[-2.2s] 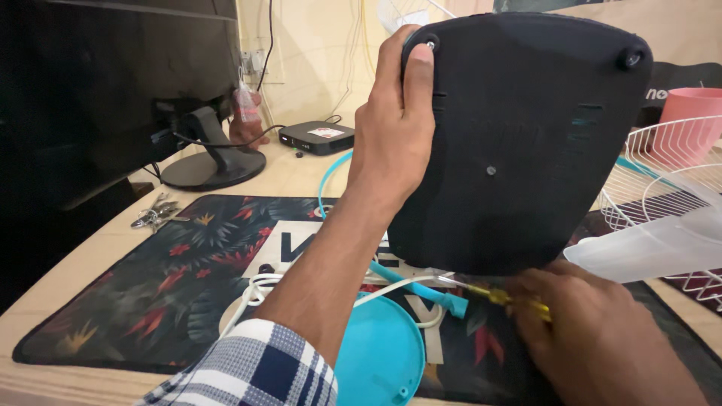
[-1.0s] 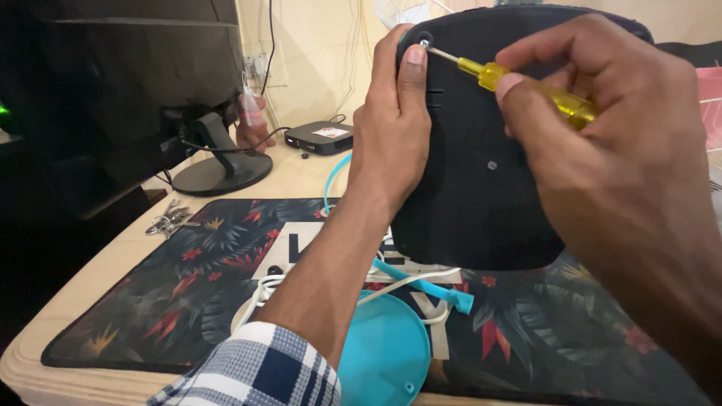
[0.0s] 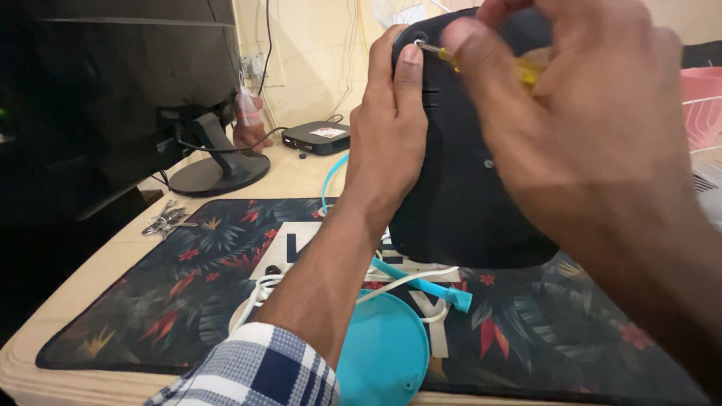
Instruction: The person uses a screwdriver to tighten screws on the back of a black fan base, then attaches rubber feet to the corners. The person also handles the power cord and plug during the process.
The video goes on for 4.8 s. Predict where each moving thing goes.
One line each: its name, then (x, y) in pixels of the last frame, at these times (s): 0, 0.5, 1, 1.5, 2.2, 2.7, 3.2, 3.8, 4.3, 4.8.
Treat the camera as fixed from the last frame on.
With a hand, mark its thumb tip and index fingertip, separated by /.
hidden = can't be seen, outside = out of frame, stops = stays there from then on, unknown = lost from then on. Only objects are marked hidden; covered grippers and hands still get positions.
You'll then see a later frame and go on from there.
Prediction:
yellow-handled screwdriver: (496, 65) (485, 64) (479, 82) (480, 61) (493, 55) (474, 81) (489, 60) (463, 78) (482, 82) (481, 54)
right hand: (459, 46)/(494, 37) (474, 73)/(498, 81) (451, 102)/(496, 60) (472, 82)/(481, 48) (468, 60)/(491, 69) (456, 96)/(497, 69) (471, 73)/(491, 49) (471, 55)/(490, 69) (475, 103)/(495, 70) (495, 47)/(501, 42)

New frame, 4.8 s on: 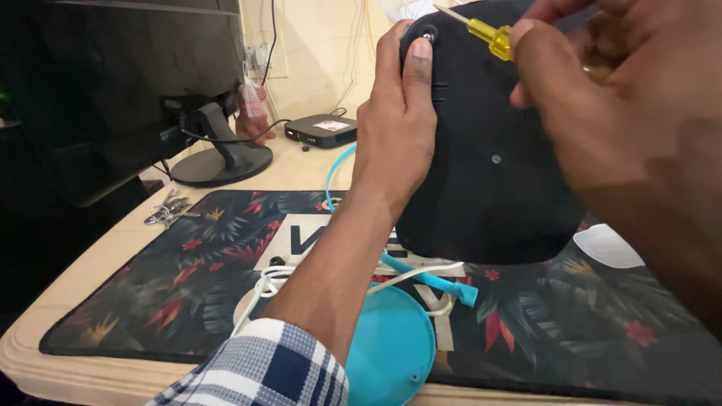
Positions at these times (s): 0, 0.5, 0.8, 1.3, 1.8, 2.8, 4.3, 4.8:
yellow-handled screwdriver: (502, 42) (517, 57) (513, 60) (492, 44) (501, 30) (497, 48) (463, 33) (495, 48)
right hand: (517, 34)/(523, 30) (511, 50)/(520, 51) (513, 52)/(518, 57) (509, 23)/(517, 31) (493, 48)/(515, 40) (483, 65)/(508, 43) (479, 20)/(497, 45) (476, 62)/(505, 37)

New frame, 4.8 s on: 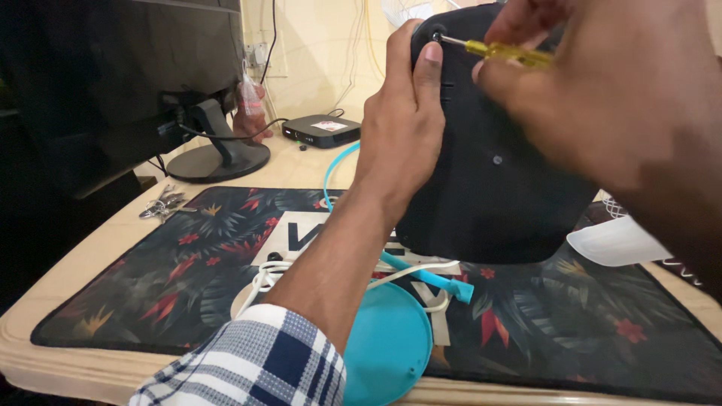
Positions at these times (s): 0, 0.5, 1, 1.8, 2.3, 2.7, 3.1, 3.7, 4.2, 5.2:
yellow-handled screwdriver: (499, 52) (469, 43) (480, 59) (507, 71) (479, 42) (486, 54) (471, 46) (484, 67) (490, 67) (506, 55)
right hand: (481, 65)/(509, 42) (489, 30)/(494, 55) (490, 36)/(498, 47) (503, 76)/(501, 52) (498, 15)/(483, 27) (466, 75)/(495, 47) (487, 45)/(507, 34) (494, 49)/(489, 55) (495, 73)/(495, 61) (488, 59)/(484, 48)

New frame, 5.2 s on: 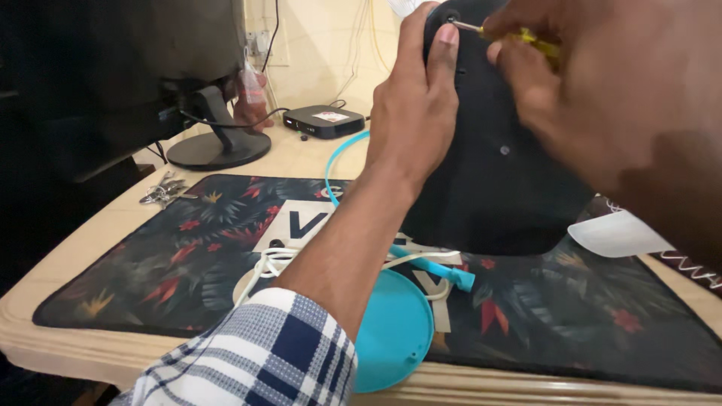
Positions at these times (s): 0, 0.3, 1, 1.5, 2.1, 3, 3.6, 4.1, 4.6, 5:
yellow-handled screwdriver: (519, 38) (476, 22) (517, 48) (565, 43) (553, 46) (546, 44) (546, 46) (512, 23) (487, 17) (478, 23)
left hand: (446, 33)/outside (444, 31)/outside (458, 44)/outside (478, 29)/(460, 3) (482, 31)/outside (475, 31)/outside (475, 33)/outside (472, 34)/outside (470, 33)/(453, 4) (468, 36)/(449, 2)
right hand: (501, 42)/(496, 32) (497, 28)/(502, 26) (545, 65)/(554, 45) (574, 46)/(572, 48) (548, 49)/(545, 42) (545, 59)/(545, 24) (547, 58)/(542, 28) (535, 34)/(518, 12) (547, 33)/(539, 14) (516, 36)/(533, 56)

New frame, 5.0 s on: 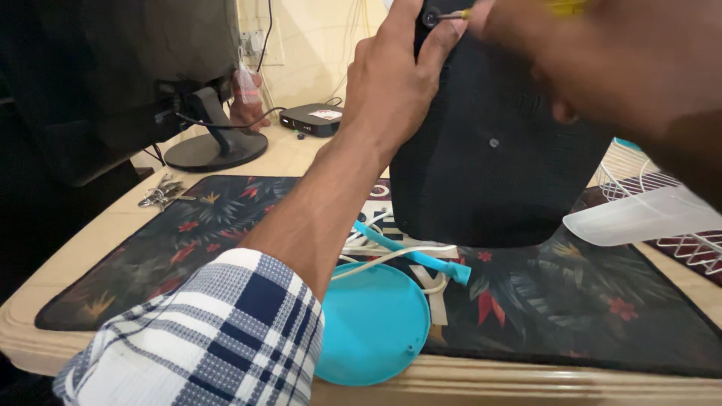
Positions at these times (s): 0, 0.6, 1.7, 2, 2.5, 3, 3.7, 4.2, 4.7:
yellow-handled screwdriver: (466, 14) (474, 3) (449, 14) (455, 27) (486, 36) (458, 12) (484, 93) (482, 62) (517, 51)
left hand: (457, 27)/outside (459, 23)/outside (452, 24)/outside (453, 19)/outside (455, 27)/outside (450, 26)/(434, 8) (430, 41)/(421, 27) (434, 41)/(415, 26) (439, 37)/(421, 26)
right hand: (504, 25)/(522, 45) (509, 33)/(511, 22) (486, 20)/(510, 13) (479, 19)/(487, 42) (472, 46)/(493, 24) (491, 38)/(502, 44) (471, 54)/(467, 91) (495, 72)/(470, 60) (502, 63)/(504, 66)

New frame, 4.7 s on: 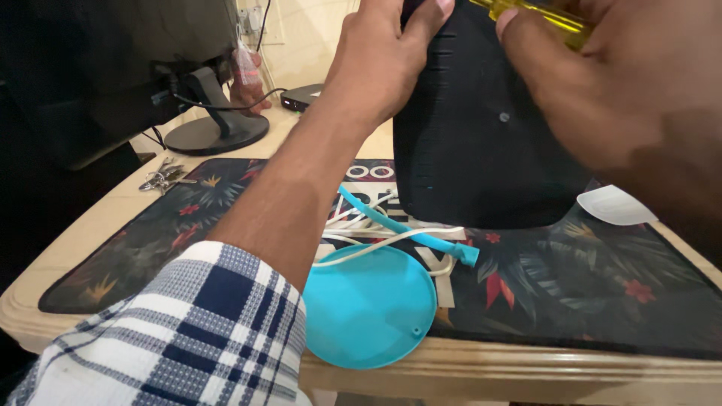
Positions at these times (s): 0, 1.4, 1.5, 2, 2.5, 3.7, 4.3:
yellow-handled screwdriver: (530, 12) outside outside (514, 64) (574, 223) (504, 244) (523, 257)
small black rubber foot: hidden hidden hidden hidden hidden (279, 221) (268, 188)
left hand: (444, 3)/outside outside outside (433, 4)/outside (419, 88)/(399, 46) (274, 226)/(278, 219) (267, 196)/(276, 187)
right hand: (513, 25)/(516, 31) (486, 9)/(478, 32) (480, 11)/(472, 27) (534, 89)/(505, 98) (580, 255)/(594, 239) (501, 255)/(499, 236) (497, 259)/(496, 243)

